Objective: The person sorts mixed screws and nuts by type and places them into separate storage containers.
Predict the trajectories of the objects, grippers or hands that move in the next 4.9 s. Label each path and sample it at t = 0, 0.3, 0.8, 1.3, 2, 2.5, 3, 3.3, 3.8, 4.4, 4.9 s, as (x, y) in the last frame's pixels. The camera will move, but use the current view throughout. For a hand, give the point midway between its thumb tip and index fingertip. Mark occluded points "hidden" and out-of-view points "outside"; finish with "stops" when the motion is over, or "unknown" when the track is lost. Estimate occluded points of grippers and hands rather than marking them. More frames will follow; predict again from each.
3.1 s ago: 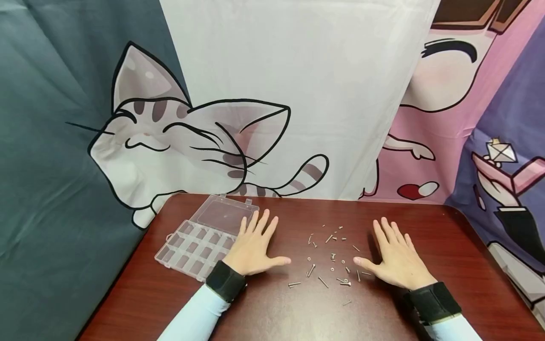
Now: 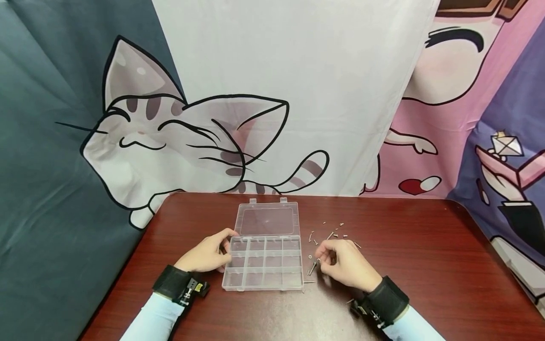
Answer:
long silver screw: (318, 261) (311, 248) (296, 240) (292, 240) hidden hidden hidden hidden hidden hidden hidden
long silver screw: (308, 282) (308, 282) (308, 282) (308, 282) (308, 282) (308, 282) (308, 282) (305, 283) (307, 278) (301, 255) (290, 244)
left hand: (227, 247) (232, 248) (231, 251) (231, 252) (230, 251) (230, 251) (230, 251) (230, 252) (230, 252) (227, 251) (225, 258)
right hand: (315, 261) (305, 249) (290, 241) (283, 239) (291, 251) (305, 270) (310, 283) (310, 284) (311, 280) (305, 254) (291, 242)

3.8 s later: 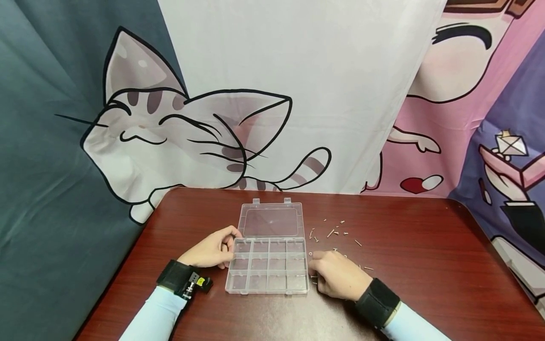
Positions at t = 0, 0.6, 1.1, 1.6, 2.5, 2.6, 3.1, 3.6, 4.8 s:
long silver screw: (313, 276) (310, 250) (299, 239) (296, 237) hidden hidden hidden hidden hidden
long silver screw: hidden hidden hidden hidden (361, 273) (361, 273) (361, 273) (361, 273) (351, 262)
right hand: (312, 277) (306, 251) (292, 240) (290, 237) (313, 233) (320, 234) (340, 248) (352, 267) (348, 261)

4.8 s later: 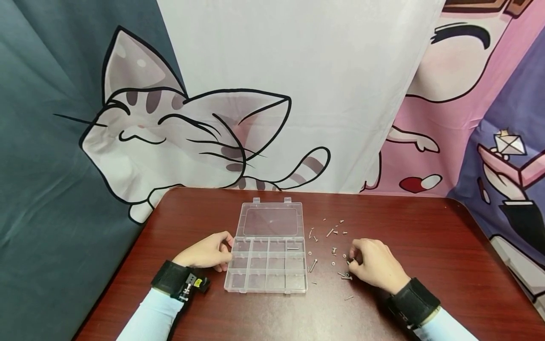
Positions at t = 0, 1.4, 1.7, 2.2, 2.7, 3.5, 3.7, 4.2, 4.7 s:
long silver screw: (350, 261) (290, 240) (290, 241) hidden hidden hidden hidden hidden hidden
long silver screw: (330, 232) (330, 232) (330, 232) (330, 232) (330, 232) (327, 233) (325, 233) (321, 234) (311, 236)
right hand: (347, 261) (284, 242) (280, 242) (285, 239) (309, 229) (321, 233) (321, 234) (319, 233) (308, 235)

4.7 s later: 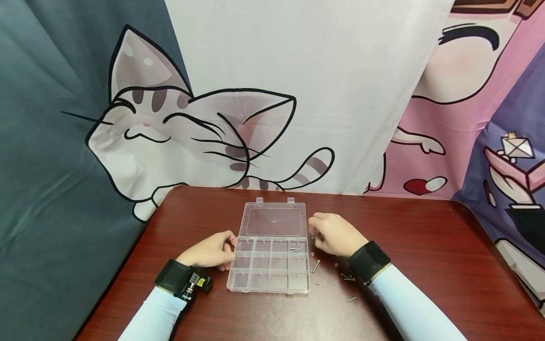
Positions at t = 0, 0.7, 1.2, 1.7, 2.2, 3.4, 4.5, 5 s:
long silver screw: (314, 237) (302, 239) (304, 240) (301, 240) hidden hidden hidden hidden
thick silver bolt: (316, 266) (316, 266) (316, 266) (316, 266) hidden (317, 267) (327, 250) (312, 244)
left hand: (228, 252) (228, 253) (230, 261) stops
right hand: (311, 236) (296, 242) (297, 241) (293, 242) (287, 238) (314, 260) (322, 253) (308, 246)

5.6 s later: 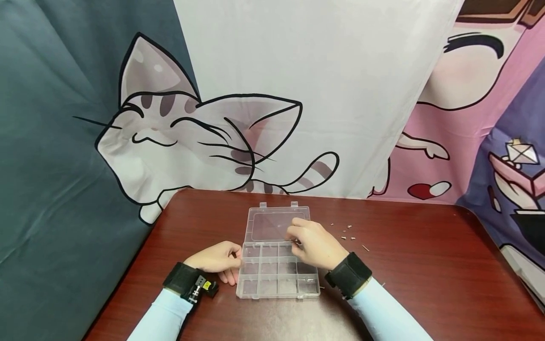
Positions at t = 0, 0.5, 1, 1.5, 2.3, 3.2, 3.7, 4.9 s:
thick silver bolt: hidden hidden hidden (355, 283) (355, 283) (353, 291) (343, 279) (290, 243)
right hand: (285, 244) (282, 241) (280, 245) (322, 242) (348, 269) (348, 292) (340, 280) (283, 244)

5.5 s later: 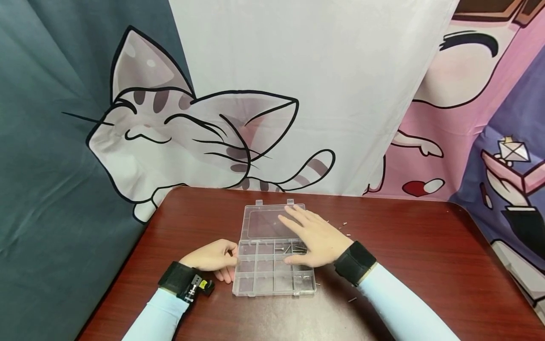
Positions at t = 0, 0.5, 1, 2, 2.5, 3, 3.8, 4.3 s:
thin silver screw: hidden hidden hidden (356, 244) (335, 244) (309, 260) hidden hidden
right hand: (277, 238) (318, 233) (347, 239) (354, 244) (332, 245) (305, 262) (285, 268) (300, 260)

